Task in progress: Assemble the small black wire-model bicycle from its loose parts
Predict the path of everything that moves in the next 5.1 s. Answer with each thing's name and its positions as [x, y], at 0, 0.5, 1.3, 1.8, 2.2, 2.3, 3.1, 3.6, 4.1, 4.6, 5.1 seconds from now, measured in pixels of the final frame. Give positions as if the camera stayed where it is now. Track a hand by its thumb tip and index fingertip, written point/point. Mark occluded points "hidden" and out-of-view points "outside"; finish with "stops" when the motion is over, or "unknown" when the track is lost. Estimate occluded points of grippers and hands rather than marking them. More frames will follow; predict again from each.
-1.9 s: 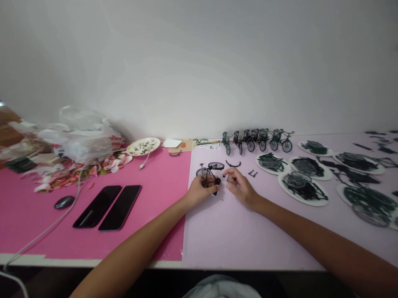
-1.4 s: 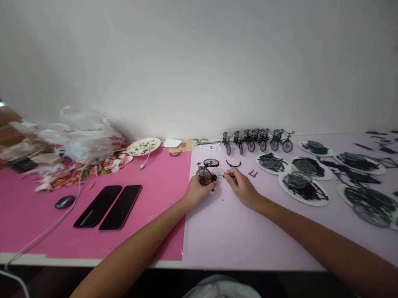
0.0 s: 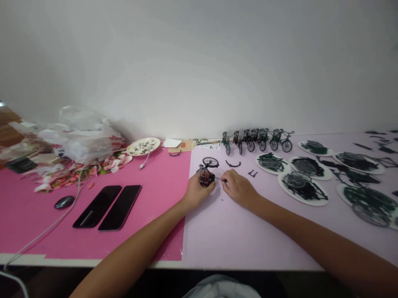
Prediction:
small thin screwdriver: [223, 180] [223, 182] [223, 181] [223, 181] [222, 182] [222, 182] [223, 181] [222, 182] [223, 181] [223, 182] [232, 181]
right hand: [224, 181]/[221, 183] [221, 181]/[226, 185] [222, 182]/[225, 185] [222, 182]/[224, 184] [222, 183]/[224, 185] [222, 182]/[225, 186] [223, 182]/[224, 183] [222, 181]/[226, 187] [223, 182]/[222, 184] [223, 182]/[226, 191] [226, 178]/[225, 186]

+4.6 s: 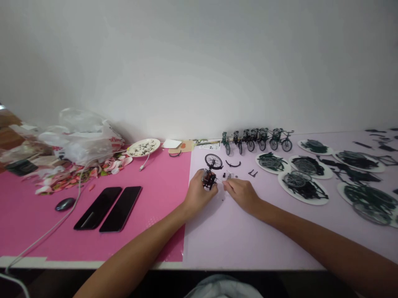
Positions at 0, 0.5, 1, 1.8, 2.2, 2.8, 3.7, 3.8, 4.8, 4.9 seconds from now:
partly assembled black model bicycle: [210, 173] [211, 171] [208, 169] [215, 173] [219, 177] [219, 178] [213, 175] stops
small thin screwdriver: [224, 182] [233, 181] [230, 178] [228, 181] hidden hidden hidden hidden hidden hidden
left hand: [214, 184]/[213, 178] [216, 182]/[213, 174] [209, 173]/[211, 174] [216, 177]/[216, 179] [216, 183]/[218, 180] [216, 184]/[217, 180] [214, 177]/[213, 176] [215, 178]/[213, 177] [218, 180]/[215, 176] [218, 180]/[216, 176]
right hand: [224, 182]/[227, 191] [226, 178]/[225, 186] [226, 179]/[225, 180] [221, 181]/[222, 176] [223, 183]/[220, 179] [223, 182]/[221, 180] [220, 185]/[218, 184] [219, 185]/[218, 185] [217, 188]/[220, 190] [217, 188]/[221, 189]

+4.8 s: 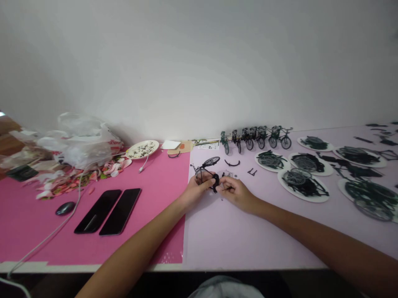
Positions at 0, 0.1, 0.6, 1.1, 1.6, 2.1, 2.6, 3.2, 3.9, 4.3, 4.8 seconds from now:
partly assembled black model bicycle: [210, 174] [210, 174] [216, 168] [211, 173] [210, 173] [206, 169] [210, 172] [214, 172] [216, 175] stops
small thin screwdriver: hidden hidden [230, 185] [226, 188] [227, 187] [243, 166] [235, 165] [236, 165] hidden hidden hidden
left hand: [217, 180]/[214, 176] [216, 180]/[214, 176] [211, 177]/[211, 174] [218, 184]/[213, 178] [217, 181]/[213, 177] [212, 177]/[208, 173] [215, 182]/[209, 182] [217, 184]/[213, 182] [218, 186]/[213, 184] [219, 188]/[214, 188] [220, 189]/[217, 188]
right hand: [216, 188]/[219, 190] [216, 188]/[220, 189] [221, 182]/[225, 184] [220, 185]/[223, 188] [221, 184]/[221, 187] [236, 164]/[234, 165] [232, 177]/[222, 174] [229, 177]/[225, 176] [219, 182]/[225, 181] [219, 186]/[221, 182] [221, 186]/[223, 183]

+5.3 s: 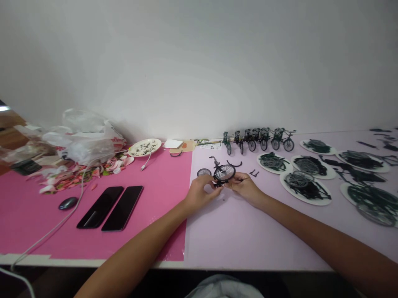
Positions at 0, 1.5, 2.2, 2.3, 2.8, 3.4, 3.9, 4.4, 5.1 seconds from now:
partly assembled black model bicycle: [220, 175] [219, 174] [218, 173] [218, 173] [215, 171] [208, 167] stops
small thin screwdriver: hidden [241, 178] [242, 177] [242, 177] [242, 178] [250, 167] [243, 176] stops
left hand: [222, 188]/[216, 188] [219, 185]/[220, 180] [214, 182]/[215, 178] [215, 181]/[215, 178] [215, 180]/[215, 176] [211, 173]/[209, 171] stops
right hand: [222, 184]/[223, 181] [222, 183]/[222, 183] [224, 187]/[224, 186] [225, 186]/[223, 185] [225, 187]/[218, 180] [237, 165]/[239, 167] [234, 178]/[234, 180] [238, 175]/[237, 177] [234, 178]/[236, 180]

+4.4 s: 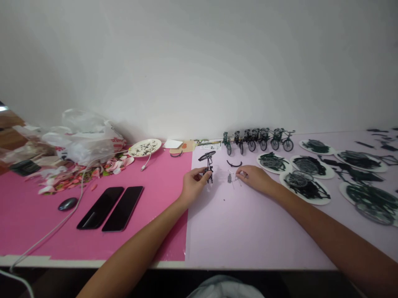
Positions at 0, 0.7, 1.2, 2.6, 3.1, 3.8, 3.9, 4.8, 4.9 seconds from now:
partly assembled black model bicycle: [208, 168] [208, 168] [209, 168] [213, 170] [218, 174] stops
small thin screwdriver: [243, 175] [241, 176] hidden hidden [233, 181] stops
left hand: [212, 171]/[209, 169] [212, 171]/[210, 170] [213, 172]/[211, 170] [215, 174]/[214, 175] [221, 179]/[220, 181] stops
right hand: [238, 175]/[237, 177] [234, 178]/[236, 180] [235, 177]/[235, 180] [234, 173]/[234, 177] [224, 179]/[224, 181] stops

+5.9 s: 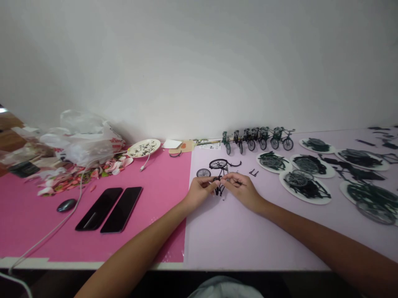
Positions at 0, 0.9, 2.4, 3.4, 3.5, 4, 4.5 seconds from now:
small thin screwdriver: [237, 182] [240, 180] [229, 179] [228, 178] [228, 178] [225, 178] [224, 180]

